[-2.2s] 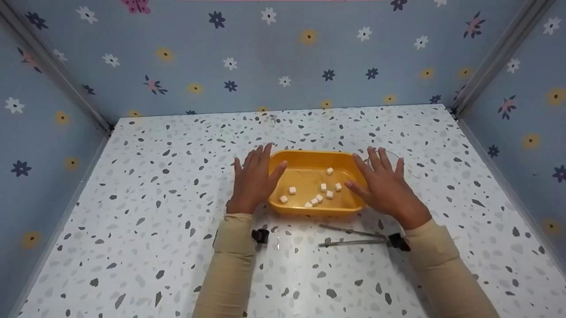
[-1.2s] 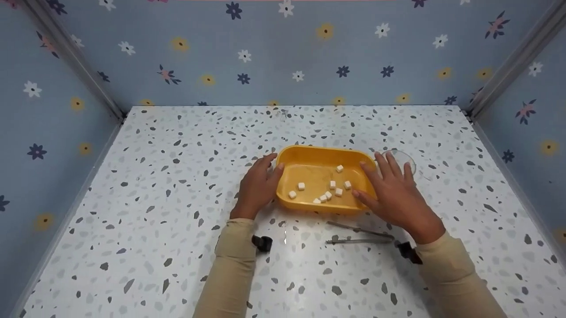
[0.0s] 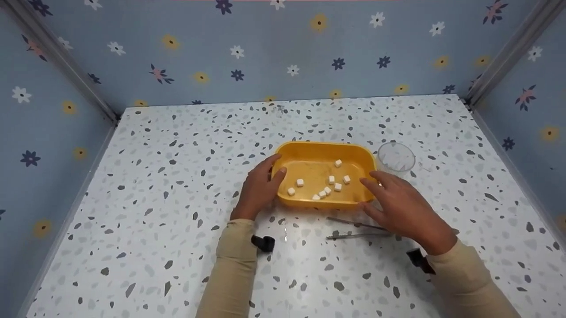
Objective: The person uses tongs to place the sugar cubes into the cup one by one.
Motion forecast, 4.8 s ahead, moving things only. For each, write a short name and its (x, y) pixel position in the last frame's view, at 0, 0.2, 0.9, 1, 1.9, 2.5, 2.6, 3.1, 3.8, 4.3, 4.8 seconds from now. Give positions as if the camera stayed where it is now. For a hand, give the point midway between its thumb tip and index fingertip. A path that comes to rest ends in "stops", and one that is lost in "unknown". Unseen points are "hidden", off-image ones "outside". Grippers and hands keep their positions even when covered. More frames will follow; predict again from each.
right hand: (355, 188) (358, 187) (364, 189) (364, 191) (363, 220) (361, 223) (360, 221) (359, 228) (361, 231) (360, 228) (357, 228)

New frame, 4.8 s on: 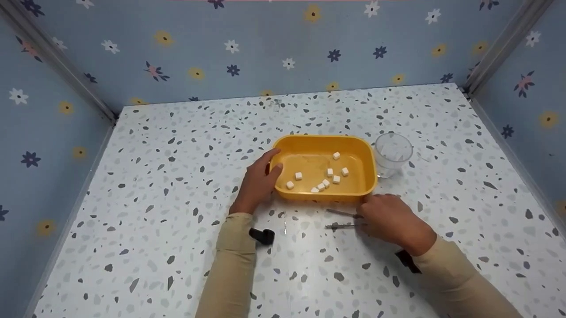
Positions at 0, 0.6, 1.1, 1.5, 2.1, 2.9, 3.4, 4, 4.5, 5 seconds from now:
metal tongs: (356, 220) (356, 218) (358, 216) (356, 212) (353, 202) (353, 187) (357, 184) (358, 182) stops
right hand: (356, 219) (357, 219) (360, 218) (355, 213) (354, 203) (355, 187) (358, 185) (358, 183) stops

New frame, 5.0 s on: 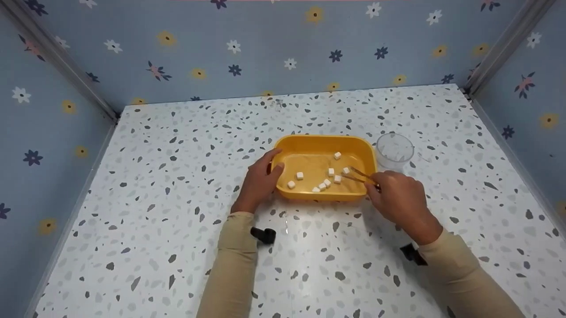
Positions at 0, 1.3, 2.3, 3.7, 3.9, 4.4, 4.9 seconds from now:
metal tongs: (363, 178) (361, 177) (361, 177) (362, 171) (364, 168) (371, 162) (380, 156)
white sugar cube: (346, 170) (346, 171) (346, 171) (347, 162) (349, 160) (355, 152) (364, 146)
right hand: (362, 180) (359, 178) (361, 180) (365, 173) (367, 171) (374, 167) (384, 160)

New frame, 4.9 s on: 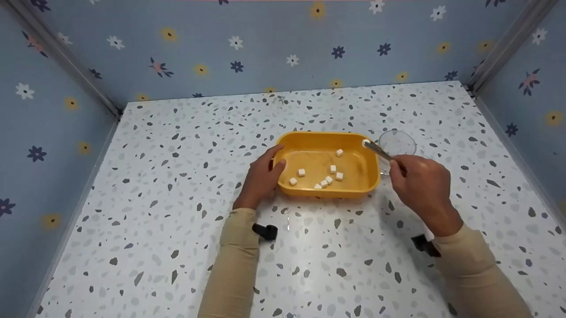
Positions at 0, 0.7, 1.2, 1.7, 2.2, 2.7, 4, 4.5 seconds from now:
metal tongs: (382, 153) (403, 145) (406, 146) (405, 149) stops
white sugar cube: (366, 143) (387, 135) (391, 136) (391, 141) (390, 144) (389, 145) hidden hidden
right hand: (386, 157) (406, 150) (411, 149) (410, 153) stops

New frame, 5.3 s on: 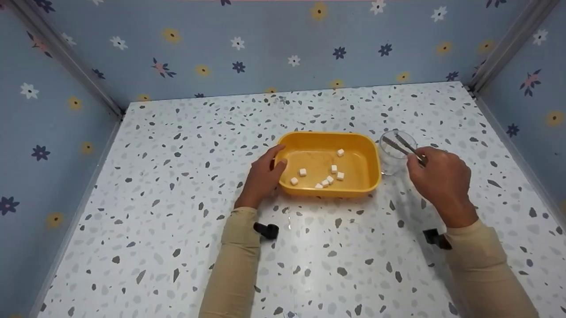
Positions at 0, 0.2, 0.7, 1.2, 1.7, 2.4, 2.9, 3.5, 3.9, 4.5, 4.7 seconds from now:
metal tongs: (403, 147) (404, 147) (403, 146) (400, 147) (392, 149) (385, 151) (382, 152) (373, 158) (365, 163) (358, 169) (356, 172)
right hand: (407, 151) (408, 151) (408, 150) (403, 152) (395, 153) (388, 154) (386, 155) (376, 160) (369, 165) (361, 172) (359, 174)

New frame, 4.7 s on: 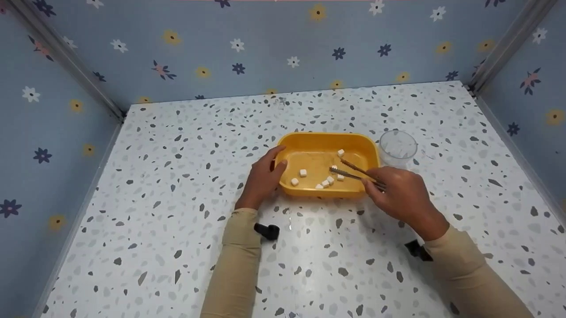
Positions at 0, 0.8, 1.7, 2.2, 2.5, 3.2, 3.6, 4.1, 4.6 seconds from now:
metal tongs: (356, 172) (355, 176) (353, 180) stops
right hand: (359, 174) (356, 177) (353, 178) stops

